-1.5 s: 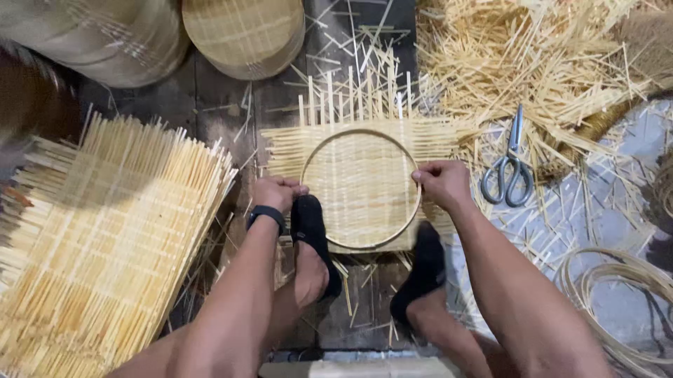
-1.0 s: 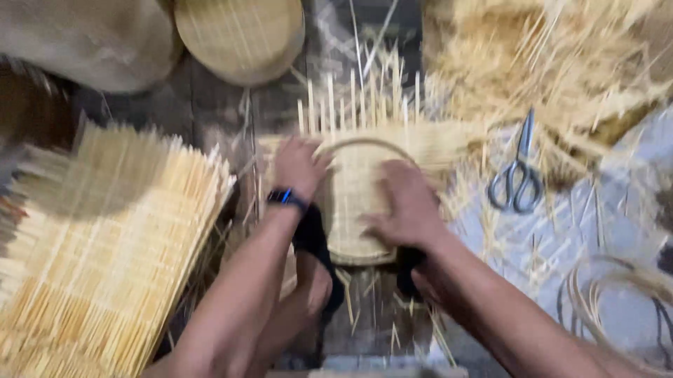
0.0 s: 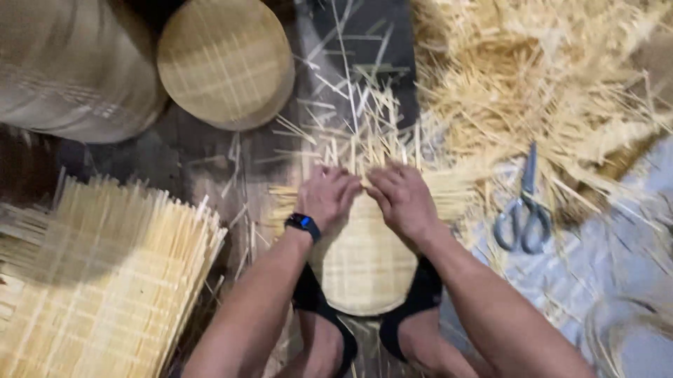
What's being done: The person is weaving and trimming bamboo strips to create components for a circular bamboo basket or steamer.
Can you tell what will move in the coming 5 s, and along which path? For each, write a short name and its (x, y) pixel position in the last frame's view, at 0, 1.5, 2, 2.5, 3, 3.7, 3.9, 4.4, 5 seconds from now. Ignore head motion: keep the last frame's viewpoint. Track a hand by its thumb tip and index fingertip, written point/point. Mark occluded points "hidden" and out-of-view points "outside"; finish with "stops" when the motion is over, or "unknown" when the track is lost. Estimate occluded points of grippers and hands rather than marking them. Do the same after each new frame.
woven bamboo mat: (366, 244) (356, 245) (395, 217) (370, 234) (369, 230) (372, 241) stops
thin bamboo hoop: (366, 248) (356, 247) (384, 230) (374, 239) (369, 237) (374, 244) (376, 238) (374, 247) (377, 247)
round wooden mold with handle: hidden hidden (373, 224) (375, 240) (373, 237) (376, 243) (377, 239) (375, 247) (377, 247)
large blue-grey scissors: (525, 205) (525, 205) (525, 205) (518, 179) (501, 243) (457, 237) (450, 222) (456, 229) (442, 214)
left hand: (358, 188)/(358, 182) (323, 185)/(323, 190) (358, 263)/(362, 262) (385, 259)/(402, 219) (393, 257)/(388, 206) (396, 250)/(377, 201) (396, 248)/(375, 210) (387, 268)/(385, 220) (409, 268)/(384, 221)
right hand: (370, 186)/(370, 165) (400, 172)/(397, 190) (571, 234)/(572, 234) (498, 211)/(533, 198) (489, 267)/(497, 258) (462, 257)/(473, 246) (451, 236)/(468, 224) (461, 225)/(469, 219) (444, 228)/(460, 210)

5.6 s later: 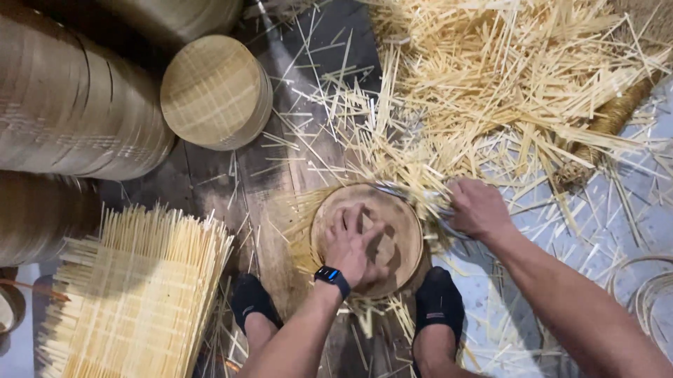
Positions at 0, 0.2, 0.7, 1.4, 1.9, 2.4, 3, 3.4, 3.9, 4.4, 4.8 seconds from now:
thin bamboo hoop: (366, 239) (369, 240) (375, 237) (376, 245) (371, 249) (365, 242) (362, 246) (363, 249) (358, 246) stops
round wooden mold with handle: (368, 239) (370, 240) (375, 237) (377, 245) (372, 249) (365, 242) (362, 246) (363, 249) (358, 246) stops
large blue-grey scissors: (426, 202) (422, 194) (419, 193) (431, 205) (426, 205) (419, 198) (427, 201) (418, 192) (526, 221) (520, 196) (473, 176)
bunch of bamboo offcuts: hidden hidden hidden hidden hidden hidden hidden (415, 200) (449, 183) (459, 153) (461, 74)
left hand: (384, 272)/(384, 227) (380, 278)/(388, 231) (394, 254)/(352, 209) (378, 279)/(377, 213) (375, 273)/(382, 218) (391, 268)/(375, 225) (387, 274)/(378, 240) (364, 256)/(382, 242) (384, 271)/(376, 247) (380, 266)/(374, 243) (381, 265)/(368, 239)
right hand: (453, 210)/(455, 192) (448, 211)/(453, 192) (440, 200)/(446, 184) (444, 207)/(456, 195) (446, 207)/(451, 195) (440, 212)/(446, 192) (437, 216)/(448, 195) (441, 206)/(446, 196) (527, 233)/(551, 233) (524, 203)/(513, 201) (464, 191)/(481, 208)

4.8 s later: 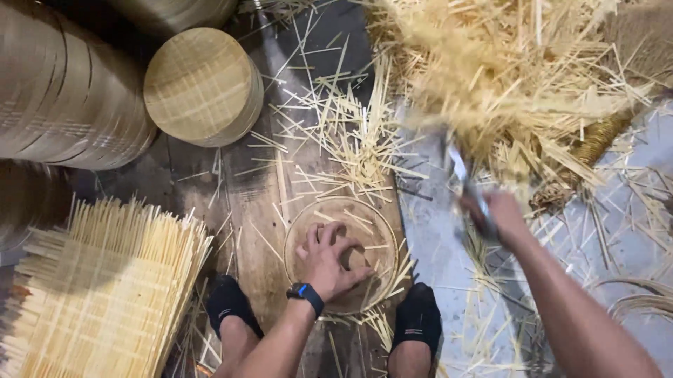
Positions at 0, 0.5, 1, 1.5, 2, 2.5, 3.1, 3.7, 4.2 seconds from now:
thin bamboo hoop: (342, 255) (342, 261) (369, 253) (367, 251) (365, 263) (364, 260) (371, 253) (356, 240) (379, 229)
round wooden mold with handle: (342, 255) (342, 261) (368, 254) (368, 253) (365, 264) (365, 260) (371, 251) (358, 240) (384, 252)
large blue-grey scissors: (468, 187) (489, 129) (486, 226) (483, 233) stops
bunch of bamboo offcuts: (463, 84) (506, 73) hidden hidden hidden hidden hidden hidden hidden
left hand: (369, 275)/(358, 248) (363, 294)/(357, 247) (336, 208)/(327, 198) (377, 193)/(366, 192) (314, 242)/(311, 242) (324, 289)/(327, 292) (344, 293)/(348, 283) (325, 285)/(304, 253) (354, 262)/(346, 236)
right hand: (457, 203)/(473, 220) (469, 140)/(479, 153) (472, 248)/(488, 233) (412, 226)/(414, 228) (418, 257)/(419, 259) (416, 266)/(414, 263) (418, 273)/(413, 267) (393, 253)/(416, 233) (385, 257)/(369, 244)

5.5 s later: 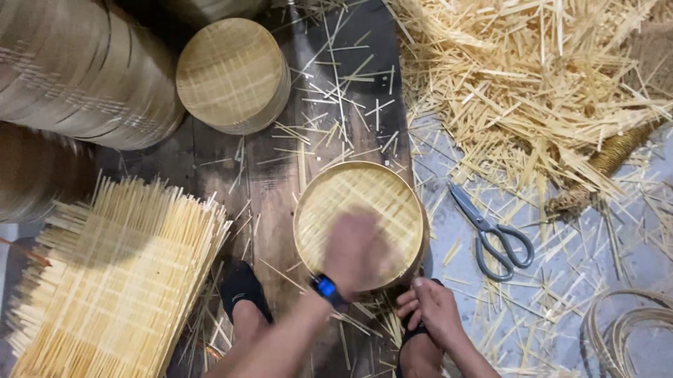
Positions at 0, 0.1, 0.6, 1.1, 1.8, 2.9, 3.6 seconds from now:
woven bamboo mat: (357, 225) (358, 225) (262, 101) (203, 53) (212, 78) stops
thin bamboo hoop: (357, 225) (358, 225) (262, 101) (203, 53) (212, 78) stops
woven bamboo mat: hidden hidden (100, 272) (100, 272) (116, 295) (377, 232) (375, 234)
left hand: (382, 252)/(378, 222) (410, 279)/(405, 252) (278, 173)/(283, 165) (239, 124)/(247, 109) (184, 314)/(134, 274) (355, 333)/(374, 301) (342, 258)/(320, 230)
right hand: (420, 281)/(407, 291) (416, 283)/(402, 293) (418, 283)/(411, 292) (427, 290)/(420, 293) (412, 276)/(405, 285) (477, 263)/(453, 257) (421, 266)/(439, 240)

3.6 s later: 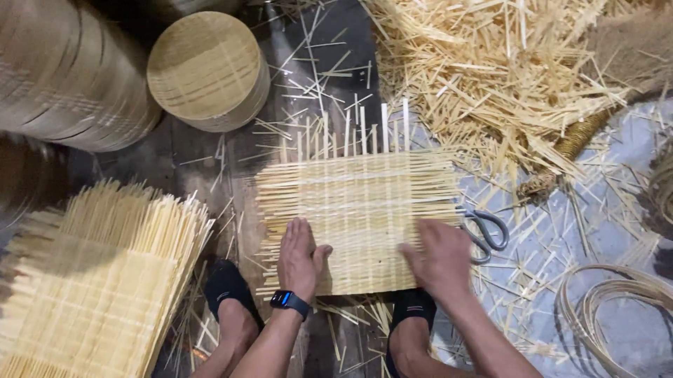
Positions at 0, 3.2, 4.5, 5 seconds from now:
woven bamboo mat: (357, 220) (359, 193) stops
left hand: (326, 247)/(303, 221) (456, 184)/(455, 187) (302, 195)/(298, 189) (304, 199)/(300, 194)
right hand: (403, 248)/(418, 222) (406, 130)/(397, 150) (412, 187)/(418, 180) (414, 184)/(421, 179)

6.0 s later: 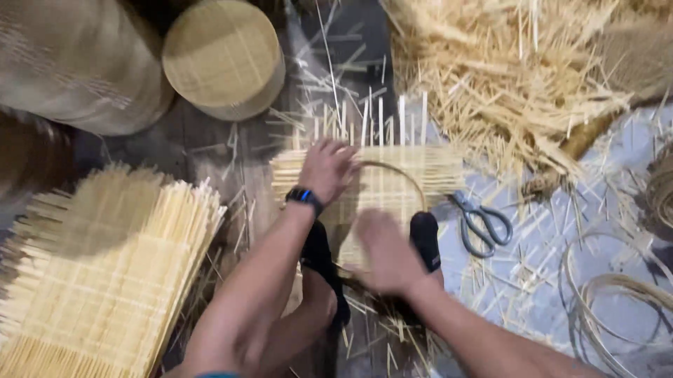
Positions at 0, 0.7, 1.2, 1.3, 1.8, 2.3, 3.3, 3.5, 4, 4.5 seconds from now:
round wooden mold with handle: hidden hidden hidden hidden hidden hidden (354, 215) (355, 212) (375, 225) (371, 221)
large blue-grey scissors: (473, 217) (473, 217) (473, 217) (473, 217) (473, 217) (473, 217) (471, 212) (464, 234) (477, 242) (433, 215)
woven bamboo mat: (370, 205) (370, 205) (373, 205) (377, 208) (372, 212) (370, 213) (355, 209) (357, 209) (378, 225) (375, 221)
thin bamboo hoop: (373, 217) (374, 239) (371, 221) (375, 222) (368, 223) (368, 222) (354, 217) (355, 217) (369, 227) (366, 223)
left hand: (352, 170)/(348, 159) (361, 168)/(352, 162) (367, 168)/(370, 166) (369, 164)/(370, 158) (373, 157)/(366, 164) (345, 160)/(336, 180) (349, 257)/(331, 226) (387, 212)/(321, 200) (374, 252)/(380, 199) (373, 242)/(357, 190)
right hand: (356, 261)/(367, 221) (346, 265)/(344, 231) (374, 195)/(375, 185) (386, 171)/(385, 158) (402, 157)/(407, 164) (405, 166)/(402, 182) (475, 244)/(493, 228) (471, 255)/(479, 243) (462, 257)/(477, 259) (446, 232)/(453, 219)

